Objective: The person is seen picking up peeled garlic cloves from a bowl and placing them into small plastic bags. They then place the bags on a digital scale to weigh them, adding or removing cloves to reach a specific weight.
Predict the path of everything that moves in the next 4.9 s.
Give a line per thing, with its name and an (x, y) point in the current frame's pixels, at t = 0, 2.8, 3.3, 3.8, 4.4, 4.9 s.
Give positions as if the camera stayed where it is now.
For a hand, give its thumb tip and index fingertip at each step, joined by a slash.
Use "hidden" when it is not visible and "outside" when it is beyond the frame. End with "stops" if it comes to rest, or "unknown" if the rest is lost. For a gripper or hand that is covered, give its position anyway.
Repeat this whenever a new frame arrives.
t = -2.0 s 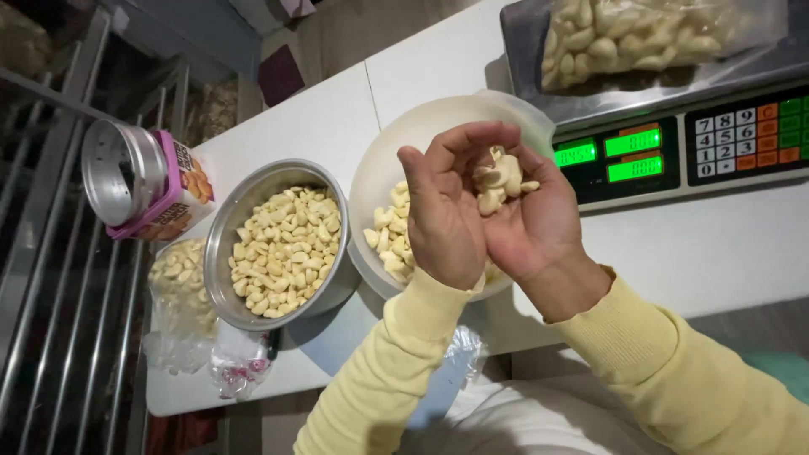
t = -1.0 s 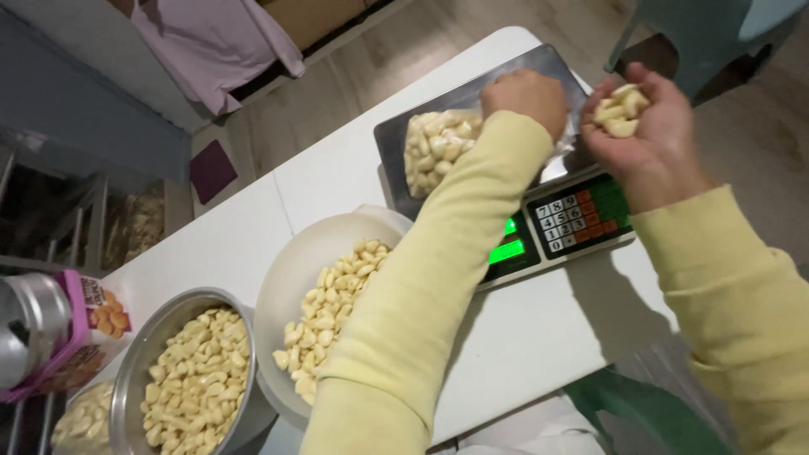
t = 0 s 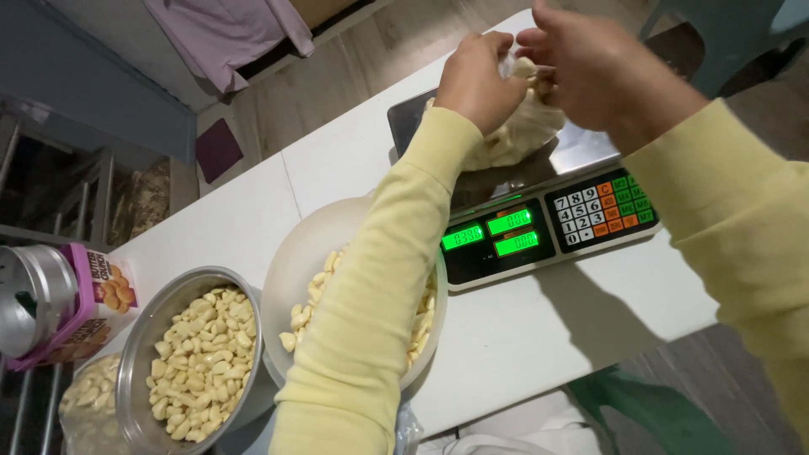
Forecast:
clear plastic bag of garlic: (518, 126) (413, 194) stops
few peeled garlic cloves: hidden hidden hidden hidden (340, 298) (334, 318)
left hand: (515, 77)/(511, 40) (363, 281)/(365, 279) (349, 272)/(344, 272) (343, 264)/(342, 264) (343, 263)/(345, 264) (332, 252)/(332, 252)
right hand: (541, 5)/(514, 42) (435, 220)/(428, 214) (388, 306)/(385, 298) (358, 337)/(363, 332) (338, 285)/(326, 298) (326, 340)/(329, 337)

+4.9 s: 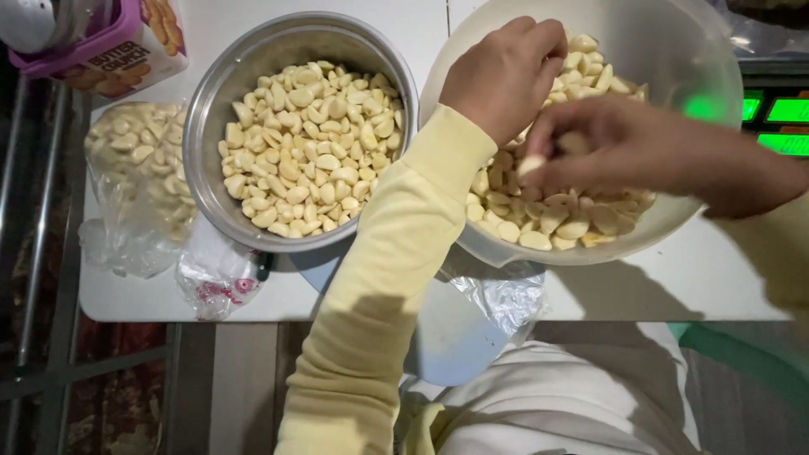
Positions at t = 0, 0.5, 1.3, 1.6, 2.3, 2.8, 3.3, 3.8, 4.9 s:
few peeled garlic cloves: (562, 148) (620, 186) (565, 146) (662, 107) outside outside outside hidden hidden
left hand: (553, 59)/(552, 60) (551, 60)/(551, 66) (545, 53)/(542, 57) (543, 56)/(542, 59) (540, 65)/(538, 68) (542, 68)/(537, 70) (542, 76)/(538, 78) (542, 78)/(538, 79) outside
right hand: (538, 175)/(529, 173) (601, 237)/(618, 219) (540, 166)/(540, 160) (637, 88)/(609, 103) outside outside outside outside outside

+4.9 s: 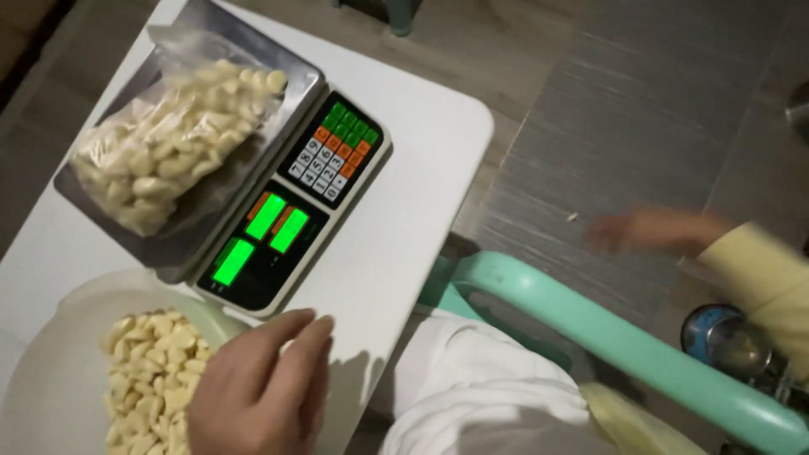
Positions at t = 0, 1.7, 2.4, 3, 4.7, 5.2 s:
left hand: (320, 340)/(320, 321) outside outside stops
right hand: (607, 239)/(590, 236) (379, 60)/(338, 12) (287, 74)/(270, 61) (306, 50)/(293, 35) (198, 103)/(212, 109) (162, 77)/(139, 62)

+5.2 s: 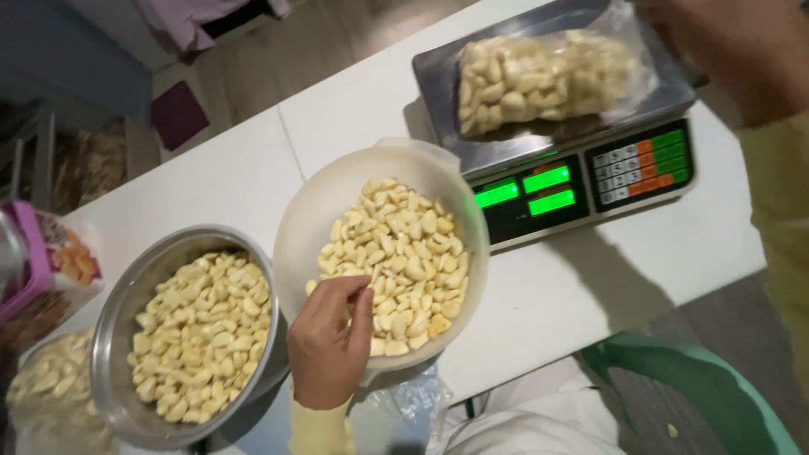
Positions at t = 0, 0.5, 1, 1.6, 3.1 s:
right hand: (641, 23)/(627, 3) (619, 90)/(634, 84) (657, 45)/(665, 40) (619, 25)/(632, 30) (638, 77)/(639, 68)

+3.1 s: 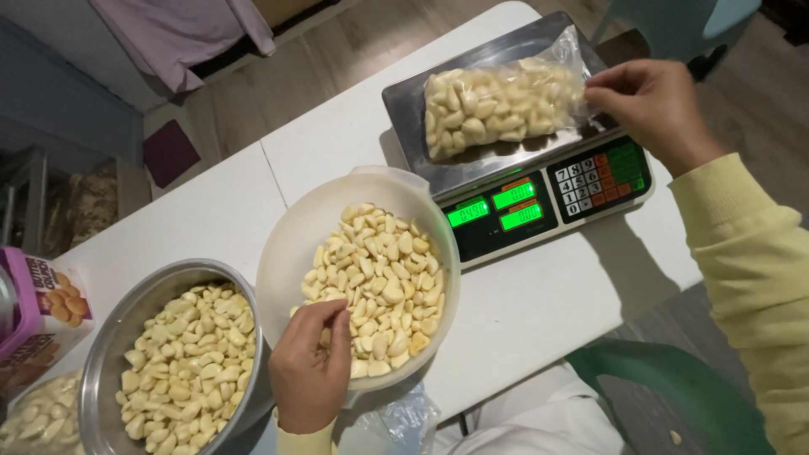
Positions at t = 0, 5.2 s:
clear plastic bag of garlic: (503, 106) (74, 352)
left hand: (342, 316)/(344, 306) (20, 404)/(12, 405)
right hand: (585, 98)/(585, 90) (423, 231)/(415, 204)

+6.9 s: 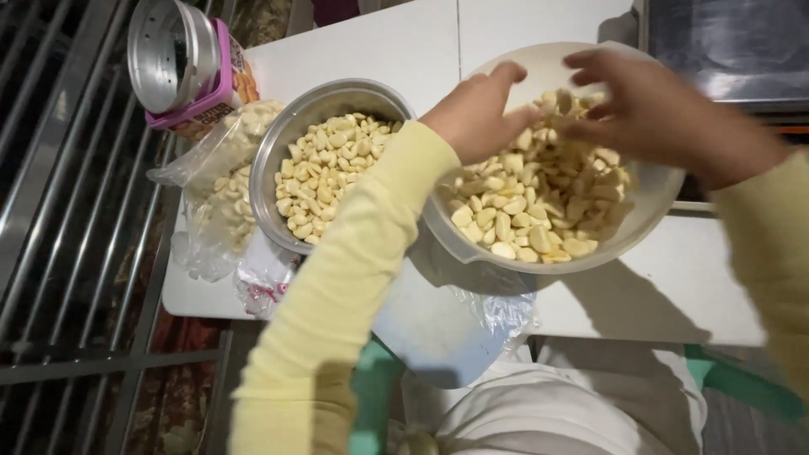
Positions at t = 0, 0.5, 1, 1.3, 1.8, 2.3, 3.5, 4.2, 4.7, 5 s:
empty clear plastic bag: (498, 308) (498, 308) (498, 308) (498, 308) (498, 308) (502, 309) (481, 313) (509, 312) (521, 309) (505, 299)
left hand: (541, 121)/(525, 83) (528, 262)/(507, 168) (534, 266)/(524, 154) (535, 233)/(531, 154) (465, 221)/(461, 222) (496, 301)/(485, 296) (452, 293)/(418, 259) (419, 276)/(415, 264) (399, 261)/(409, 258) (389, 274)/(395, 282)
right hand: (566, 137)/(563, 71) (573, 246)/(583, 170) (571, 253)/(559, 185) (552, 225)/(553, 158) (614, 140)/(619, 106) (586, 314)/(567, 300) (539, 337)/(553, 335) (612, 298)/(619, 283) (628, 288)/(635, 274) (616, 283)/(622, 281)

